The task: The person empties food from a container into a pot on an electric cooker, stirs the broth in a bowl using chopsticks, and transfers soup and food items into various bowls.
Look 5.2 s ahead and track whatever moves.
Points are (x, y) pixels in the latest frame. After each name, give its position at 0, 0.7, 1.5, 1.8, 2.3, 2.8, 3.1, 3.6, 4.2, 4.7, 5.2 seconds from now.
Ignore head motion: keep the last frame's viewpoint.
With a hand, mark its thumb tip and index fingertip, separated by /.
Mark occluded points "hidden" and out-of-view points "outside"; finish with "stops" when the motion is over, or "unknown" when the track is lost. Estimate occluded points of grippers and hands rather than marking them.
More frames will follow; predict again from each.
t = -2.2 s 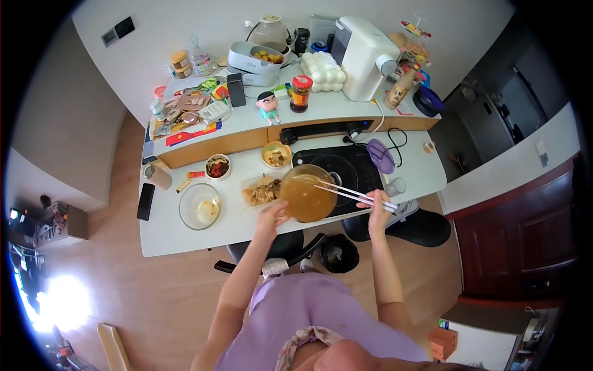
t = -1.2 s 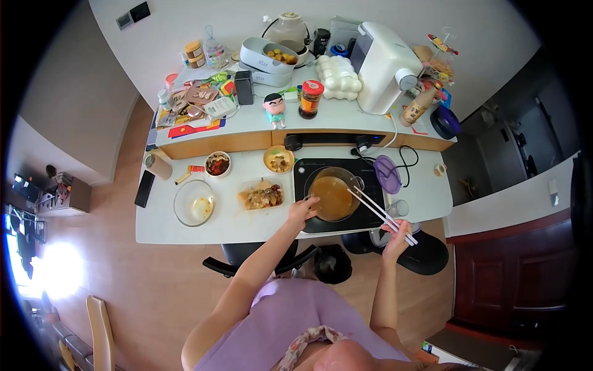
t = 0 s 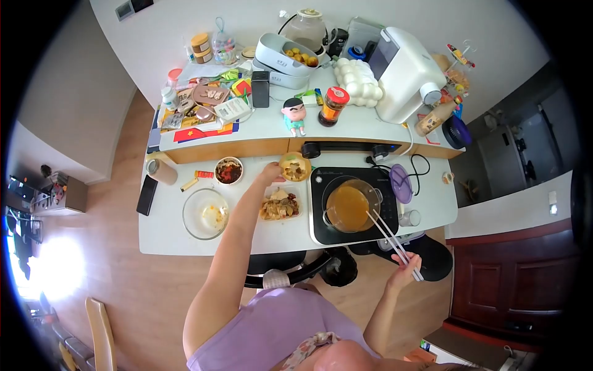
pair of long chopsticks: (396, 245) (354, 217) (290, 207) (291, 207) (285, 212) (294, 210) (295, 213) (312, 218) (310, 217) (337, 240) (349, 245)
small bowl with yellow inside: (295, 168) (273, 172) (258, 194) (258, 195) (262, 196) (266, 196) (265, 197) (265, 201) (238, 203) (204, 214) (208, 212)
left hand: (284, 170)/(284, 166) (260, 178)/(261, 166) (249, 207)/(244, 183) (246, 207)/(243, 187) (254, 213)/(248, 186) (256, 212)/(255, 188) (256, 212)/(254, 188) (264, 218)/(256, 197) (230, 219)/(223, 206) (195, 217)/(197, 218) (199, 218)/(195, 217)
right hand: (419, 256)/(408, 254) (381, 226)/(369, 224) (295, 203)/(290, 205) (295, 204)/(289, 204) (289, 208)/(285, 210) (295, 206)/(291, 207) (297, 208)/(294, 210) (314, 210)/(308, 215) (323, 215)/(314, 216) (358, 243)/(346, 242) (371, 251)/(359, 250)

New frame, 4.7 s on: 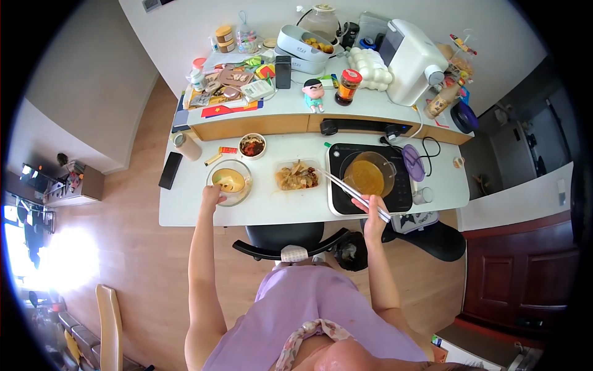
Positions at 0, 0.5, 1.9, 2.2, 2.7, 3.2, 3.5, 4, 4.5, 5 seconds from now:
pair of long chopsticks: (356, 195) (367, 199) (361, 202) (353, 197) (344, 189) (341, 179) (313, 160) (312, 174) (322, 172) (319, 186)
white bowl of dark and orange food: (252, 146) (252, 146) (252, 146) (251, 144) (251, 145) (264, 142) (278, 155) (288, 160) (290, 167) (288, 170)
left hand: (219, 185)/(220, 187) (222, 188)/(218, 188) (238, 144)/(240, 142) (241, 143)/(244, 140) (241, 146)/(245, 140) (252, 144)/(256, 131) (265, 162)/(269, 142) (274, 168)/(277, 148) (275, 175)/(279, 155) (275, 183)/(272, 158)
right hand: (375, 197)/(363, 198) (388, 204)/(376, 205) (383, 209)/(372, 209) (372, 202)/(363, 203) (363, 192)/(353, 194) (369, 187)/(356, 186) (332, 164)/(323, 167) (320, 174)/(317, 178) (332, 168)/(322, 175) (329, 177)/(319, 183)

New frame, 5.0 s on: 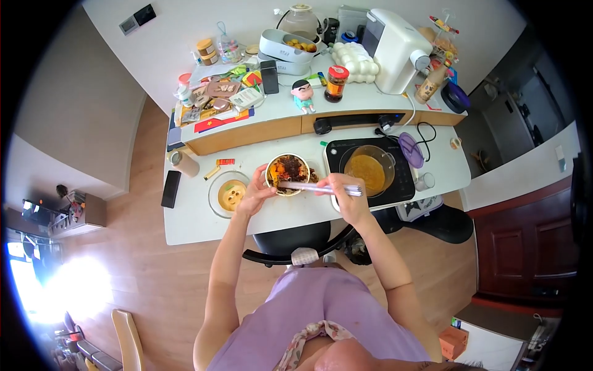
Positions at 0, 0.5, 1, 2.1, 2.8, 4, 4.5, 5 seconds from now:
pair of long chopsticks: (320, 187) (317, 193) (333, 171) (317, 174) (330, 172) (324, 179) (333, 183) (337, 183)
white bowl of dark and orange food: (287, 174) (288, 178) (289, 178) (286, 176) (282, 175) (300, 168) (308, 167) (305, 166)
left hand: (277, 189)/(270, 165) (276, 194)/(269, 169) (278, 191)/(270, 170) (274, 188)/(265, 170) (270, 186)/(262, 168) (292, 181)/(295, 160) (300, 180)/(306, 161) (299, 179)/(303, 159)
right hand: (329, 177)/(320, 185) (328, 184)/(318, 193) (351, 158)/(339, 170) (325, 170)/(322, 176) (338, 158)/(332, 168) (323, 178)/(321, 181) (333, 181)/(332, 185) (338, 180)/(336, 183)

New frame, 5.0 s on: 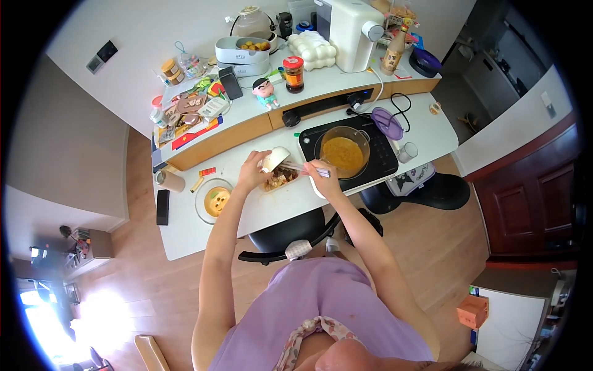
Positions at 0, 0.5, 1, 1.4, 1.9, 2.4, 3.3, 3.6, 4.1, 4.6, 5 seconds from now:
pair of long chopsticks: (306, 169) (302, 167) (304, 169) (303, 168) (304, 170) (297, 167) (308, 165) (308, 167) (308, 163) (309, 171) (317, 172)
white bowl of dark and orange food: (275, 160) (274, 158) (272, 159) (274, 158) (273, 155) (272, 155) (268, 154) (272, 154) (273, 155) (269, 154) (252, 158)
left hand: (272, 173)/(272, 153) (270, 173)/(267, 152) (269, 173)/(268, 152) (270, 173)/(268, 151) (268, 170)/(260, 150) (268, 170)/(259, 150) (264, 169)/(252, 150) (268, 169)/(258, 149) (271, 170)/(263, 149) (268, 168)/(258, 148) (248, 169)/(234, 160)
right hand: (306, 166)/(305, 170) (303, 164)/(303, 168) (306, 165)/(305, 170) (307, 163)/(303, 169) (313, 162)/(305, 168) (303, 164)/(301, 168) (312, 162)/(307, 166) (313, 163)/(309, 167) (309, 164)/(309, 167) (310, 168)/(313, 172) (318, 166)/(316, 174)

